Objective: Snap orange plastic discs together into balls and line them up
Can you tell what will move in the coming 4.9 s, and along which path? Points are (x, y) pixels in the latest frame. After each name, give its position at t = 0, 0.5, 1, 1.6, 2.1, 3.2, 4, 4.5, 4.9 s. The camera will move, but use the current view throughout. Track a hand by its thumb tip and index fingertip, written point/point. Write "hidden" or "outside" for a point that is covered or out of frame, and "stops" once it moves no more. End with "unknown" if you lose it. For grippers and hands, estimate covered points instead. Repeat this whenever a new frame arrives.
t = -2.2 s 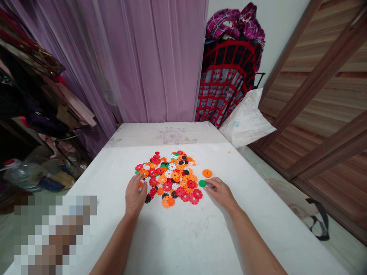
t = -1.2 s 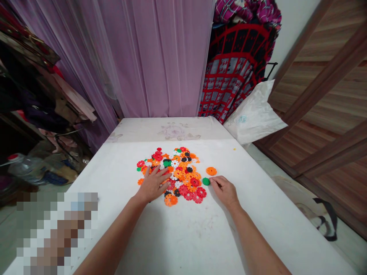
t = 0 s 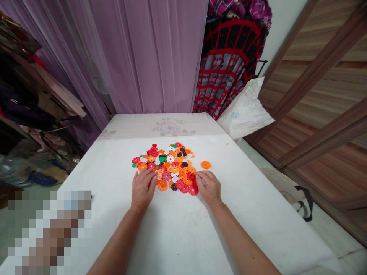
orange flower disc: hidden (175, 170) (174, 169) (202, 167) (209, 174) hidden (209, 175) stops
orange flower disc: hidden hidden hidden hidden hidden (192, 168) (217, 170) (213, 172) (210, 174)
right hand: (199, 175)/(194, 174) (173, 172)/(175, 169) (174, 172)/(173, 168) (205, 166)/(204, 164) (213, 174)/(212, 174) (193, 172)/(191, 170) (220, 166)/(216, 170) (213, 170)/(211, 171) (209, 177)/(212, 175)

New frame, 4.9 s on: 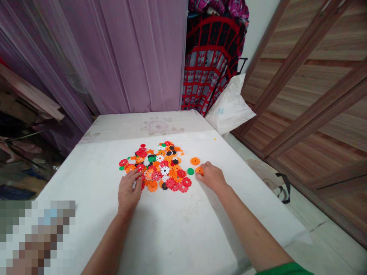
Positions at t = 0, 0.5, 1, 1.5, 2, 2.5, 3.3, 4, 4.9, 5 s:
orange flower disc: (199, 171) (198, 160) (195, 160) stops
orange flower disc: (200, 170) (198, 159) (195, 159) stops
red flower disc: (181, 173) (181, 173) (181, 173) (181, 173) (181, 173) (181, 173) (181, 175) (197, 169) hidden hidden
right hand: (198, 173)/(201, 171) (195, 161)/(198, 160) (195, 167)/(193, 153) (193, 164)/(189, 159) (192, 162)/(191, 154) (193, 161)/(192, 159) (179, 178)/(178, 176) (200, 166)/(197, 167) (185, 175)/(183, 173) (184, 174)/(183, 174)

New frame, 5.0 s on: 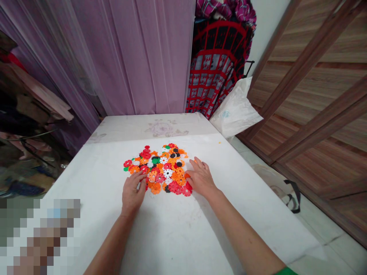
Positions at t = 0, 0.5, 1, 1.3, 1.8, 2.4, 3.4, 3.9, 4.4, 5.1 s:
small plain orange disc: (187, 176) (189, 167) stops
red flower disc: (190, 185) (190, 185) (190, 185) (190, 185) (190, 185) (190, 185) (190, 185) (189, 186) (198, 181) (198, 181)
right hand: (188, 178)/(186, 177) (192, 166)/(189, 167) (190, 165)/(188, 168) (193, 163)/(190, 166) (195, 177)/(192, 173) (195, 173)/(193, 170) (197, 184)/(194, 181) (188, 191)/(189, 184) (203, 177)/(202, 174) (200, 176)/(198, 176)

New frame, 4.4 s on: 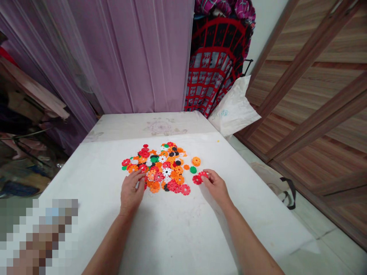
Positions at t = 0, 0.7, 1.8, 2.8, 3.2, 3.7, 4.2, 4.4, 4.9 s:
red flower disc: (203, 176) hidden (197, 179) stops
red flower disc: (185, 189) (185, 189) (185, 189) (185, 189) (186, 189) (198, 178) stops
right hand: (202, 175)/(201, 173) (199, 175)/(196, 175) (194, 181)/(194, 176) (186, 191)/(185, 188) (187, 193)/(185, 190) (199, 181)/(199, 176) stops

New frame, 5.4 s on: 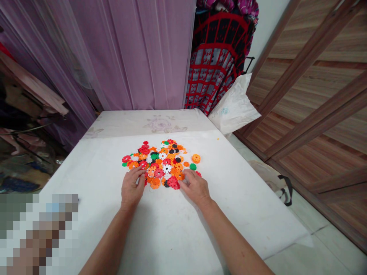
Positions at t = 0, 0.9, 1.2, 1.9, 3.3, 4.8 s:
orange flower disc: (181, 176) (181, 178) (181, 177) (202, 165) hidden (201, 162)
right hand: (182, 181)/(181, 174) (181, 181)/(179, 174) (180, 180)/(180, 176) (202, 168)/(204, 166) (192, 168)/(193, 165) (201, 165)/(201, 161)

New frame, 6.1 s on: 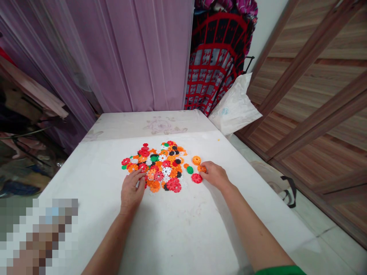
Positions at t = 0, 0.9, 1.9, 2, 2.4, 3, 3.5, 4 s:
small green disc: (190, 170) (190, 170) (188, 182) (188, 182) hidden hidden hidden hidden
right hand: (202, 172)/(200, 167) (189, 171)/(190, 167) (195, 175)/(192, 169) (204, 169)/(198, 166) (181, 174)/(179, 172) (173, 176)/(173, 171) (173, 177)/(171, 169) (175, 175)/(171, 177)

